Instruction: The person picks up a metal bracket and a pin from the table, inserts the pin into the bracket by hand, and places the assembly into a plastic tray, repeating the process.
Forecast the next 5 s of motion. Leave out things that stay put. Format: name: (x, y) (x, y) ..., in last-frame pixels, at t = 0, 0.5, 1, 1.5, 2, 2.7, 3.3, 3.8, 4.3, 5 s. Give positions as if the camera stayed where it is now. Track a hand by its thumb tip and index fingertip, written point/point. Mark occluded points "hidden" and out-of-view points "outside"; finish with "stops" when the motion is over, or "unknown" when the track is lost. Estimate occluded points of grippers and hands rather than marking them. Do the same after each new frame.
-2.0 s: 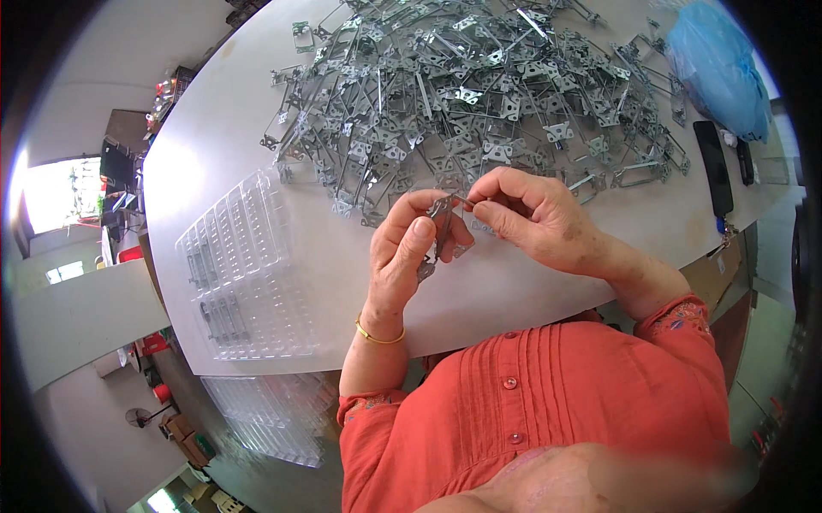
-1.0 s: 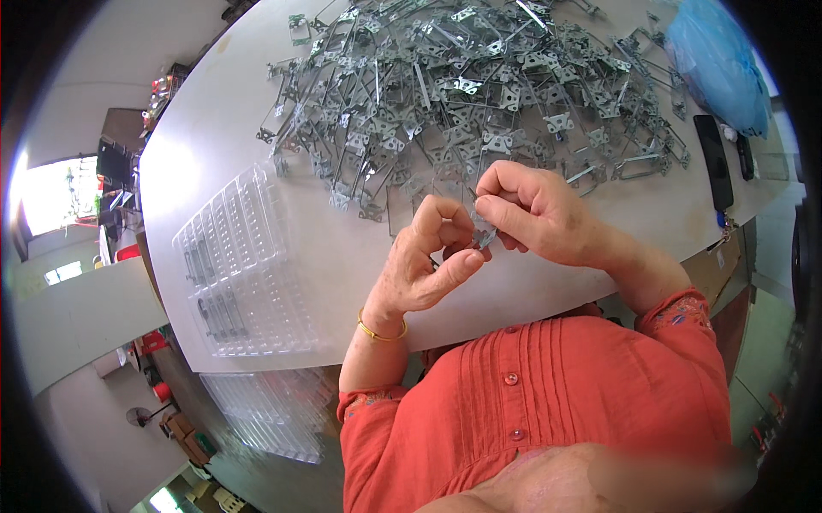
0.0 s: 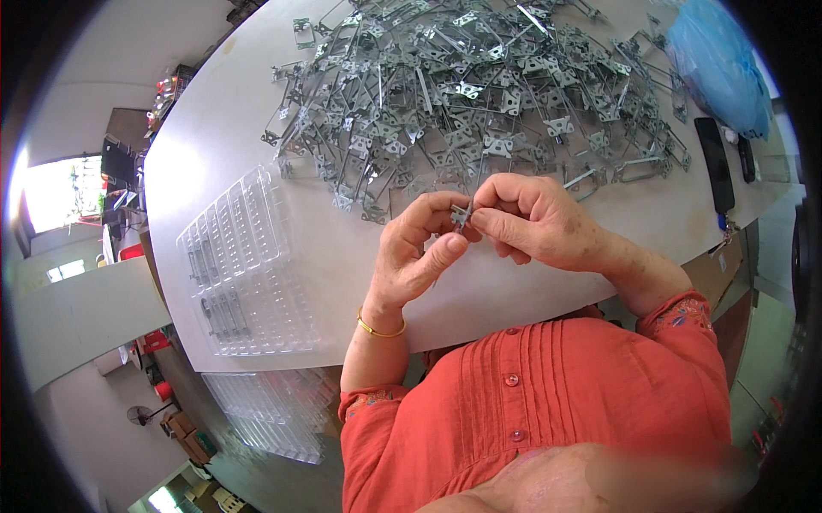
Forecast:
metal bracket with two arms: (455, 221) (401, 216) (451, 197) (446, 202) (447, 197) (476, 212) (437, 197) (456, 210) (475, 226) (443, 198)
thin metal pin: (470, 208) (464, 190) (485, 158) (481, 171) (478, 176) (497, 148) (471, 171) (474, 171) (489, 161) (471, 183)
left hand: (464, 236)/(464, 202) (382, 246)/(376, 175) (416, 234)/(418, 181) (424, 208)/(447, 216) (440, 212)/(452, 211) (468, 232)/(474, 229) (421, 208)/(440, 210) (446, 221)/(457, 220) (462, 239)/(469, 243) (429, 207)/(451, 204)
right hand: (478, 220)/(479, 227) (481, 196)/(475, 200) (497, 178)/(495, 171) (495, 186)/(496, 178) (491, 191)/(486, 166) (505, 162)/(496, 156) (490, 180)/(482, 180) (491, 173)/(477, 173) (493, 172)/(495, 185) (486, 194)/(485, 199)

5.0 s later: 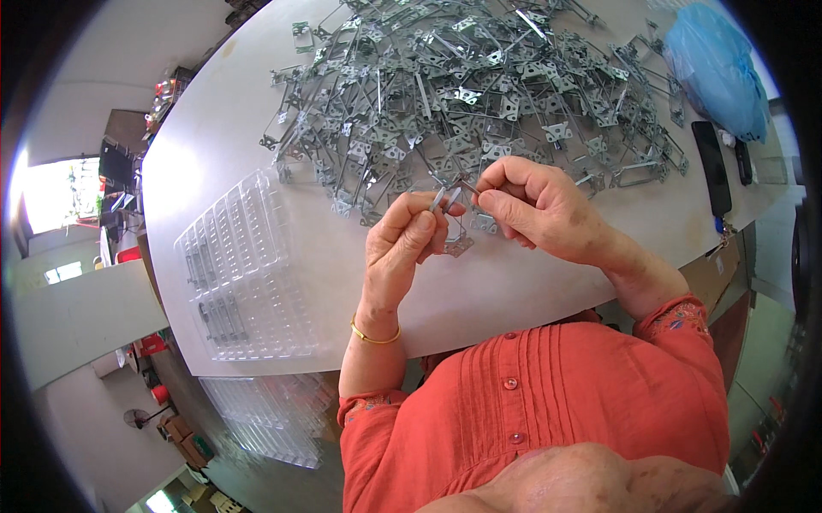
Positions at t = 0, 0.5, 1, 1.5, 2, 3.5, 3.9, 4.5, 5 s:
metal bracket with two arms: (443, 204) (456, 204) (469, 197) (468, 205) (376, 219) (204, 260) (217, 255) stops
thin metal pin: (470, 189) (481, 195) (472, 179) (479, 198) (468, 244) (453, 283) (439, 297) (440, 324) (442, 323)
left hand: (428, 213)/(451, 210) (447, 222)/(452, 217) (453, 218)/(456, 207) (466, 221)/(455, 204) (370, 256)/(366, 251) (207, 267)/(204, 255) (345, 230)/(335, 224) (425, 203)/(401, 207) (450, 208)/(420, 202)
right hand: (486, 199)/(484, 205) (492, 195)/(491, 214) (489, 185)/(484, 187) (486, 207)/(483, 195) (482, 238)/(472, 236) (467, 284)/(457, 279) (455, 296)/(448, 289) (457, 323)/(455, 316) (460, 324)/(456, 319)

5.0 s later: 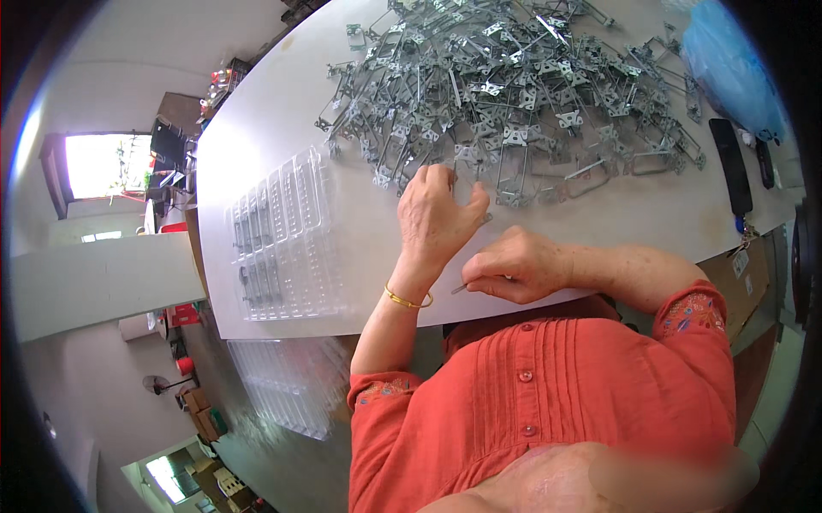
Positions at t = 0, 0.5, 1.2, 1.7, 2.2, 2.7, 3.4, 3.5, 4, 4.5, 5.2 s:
thin metal pin: (460, 287) (478, 187) (421, 144) (431, 147) (422, 166) (433, 116) (432, 146) (432, 148) (433, 151) (453, 134) (442, 156)
metal bracket with two arms: hidden (448, 184) (427, 177) (426, 172) (429, 191) (432, 182) (422, 178) (420, 180) (434, 178) (454, 186) (432, 173)
left hand: (477, 188)/(450, 181) (420, 154)/(439, 170) (405, 163)/(433, 164) (417, 165)/(436, 154) (425, 186)/(431, 171) (413, 170)/(442, 159) (398, 170)/(431, 156) (401, 170)/(432, 160) (417, 178)/(444, 164) (449, 192)/(473, 175) (425, 173)/(444, 163)
right hand: (476, 290)/(473, 284) (492, 203)/(488, 199) (442, 146)/(442, 142) (455, 149)/(451, 144) (438, 167)/(434, 158) (450, 123)/(449, 120) (451, 149)/(451, 144) (449, 150)/(450, 146) (443, 145)/(440, 157) (453, 131)/(464, 139) (455, 163)/(459, 158)

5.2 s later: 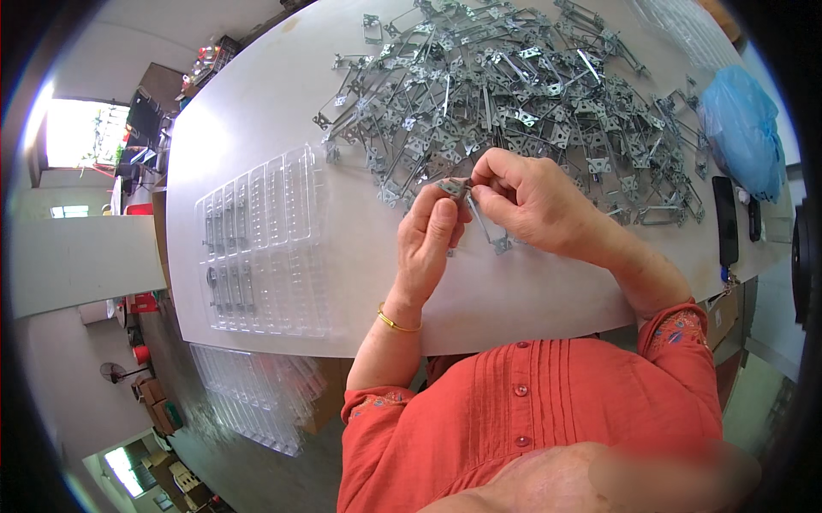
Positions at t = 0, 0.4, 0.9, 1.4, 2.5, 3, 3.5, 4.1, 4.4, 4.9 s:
thin metal pin: (469, 183) (472, 175) (476, 164) (475, 178) (463, 188) (463, 188) (469, 187) (461, 178) (464, 176) (470, 176)
metal bracket with two arms: (452, 199) (454, 190) (444, 194) (437, 209) (444, 206) (465, 209) (467, 228) (439, 217) (443, 213) (446, 211)
left hand: (447, 199)/(464, 188) (441, 196)/(450, 181) (440, 248)/(432, 156) (436, 213)/(440, 172) (443, 212)/(461, 190) (470, 222)/(468, 203) (493, 237)/(483, 214) (421, 210)/(453, 185) (431, 211)/(456, 189) (436, 213)/(459, 191)
right hand: (484, 195)/(486, 188) (493, 195)/(493, 183) (488, 174)/(488, 175) (487, 181)/(489, 184) (489, 195)/(493, 189) (492, 200)/(487, 184) (488, 192)/(484, 185) (486, 189)/(479, 185) (490, 184)/(488, 181) (494, 186)/(496, 181)

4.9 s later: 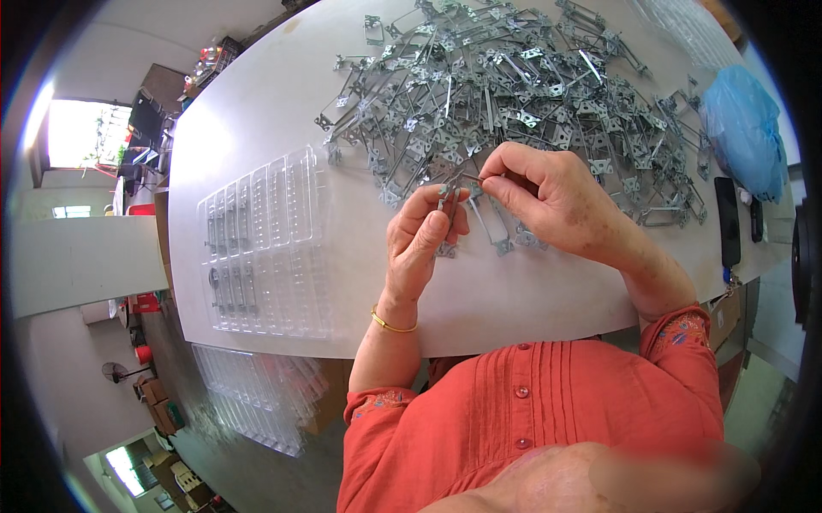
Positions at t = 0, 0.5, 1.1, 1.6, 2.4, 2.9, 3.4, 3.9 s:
thin metal pin: (471, 177) (473, 180) (487, 164) (465, 189) (476, 190) (467, 201) (488, 161) (506, 210)
metal bracket with two arms: (448, 212) (466, 209) (488, 248) (445, 218) (452, 215) (462, 228) (482, 198) (492, 207)
left hand: (437, 214)/(460, 192) (459, 225)/(475, 204) (485, 260)/(500, 240) (433, 205)/(462, 194) (452, 218)/(469, 196) (450, 205)/(482, 197) (459, 195)/(485, 197) (472, 197)/(485, 198)
right hand: (496, 186)/(498, 182) (486, 183)/(480, 189) (493, 156)/(505, 169) (489, 198)/(491, 201) (500, 196)/(504, 203) (488, 209)/(478, 206) (509, 170)/(502, 165) (519, 203)/(510, 200)

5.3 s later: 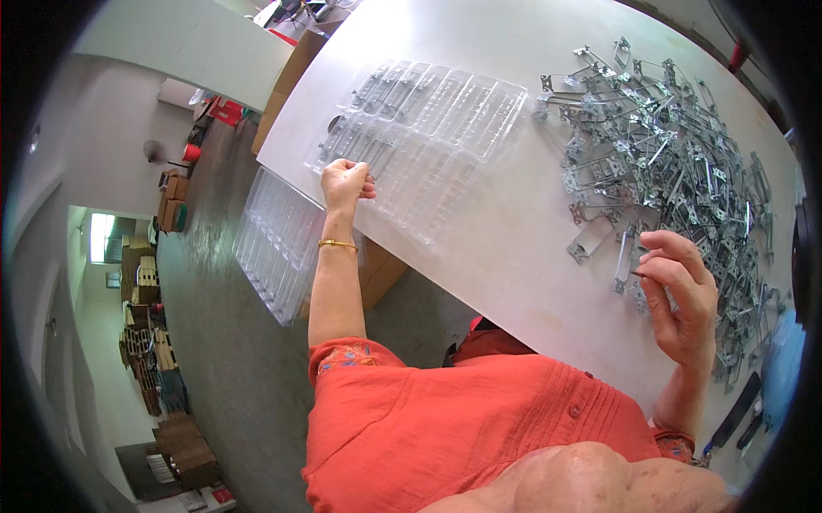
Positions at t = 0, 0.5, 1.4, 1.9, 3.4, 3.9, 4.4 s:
thin metal pin: (637, 273) (672, 260) (698, 253) (661, 229) (643, 233) (657, 222) (647, 221)
metal bracket with two arms: (372, 164) (396, 158) stops
metal bracket with two arms: (591, 237) (591, 237) (595, 260) (657, 268) (637, 241) (628, 227) (635, 226)
left hand: (362, 165)/(362, 170) (379, 155)/(373, 158) (558, 270)/(559, 248) (621, 263)/(632, 261) (624, 251)/(625, 234) (604, 193)/(623, 228) (609, 203)/(625, 235)
right hand: (647, 275)/(650, 268) (680, 263)/(681, 258) (703, 271)/(708, 265) (670, 247)/(669, 241) (652, 246)/(650, 240) (665, 233)/(663, 233) (657, 236)/(655, 235)

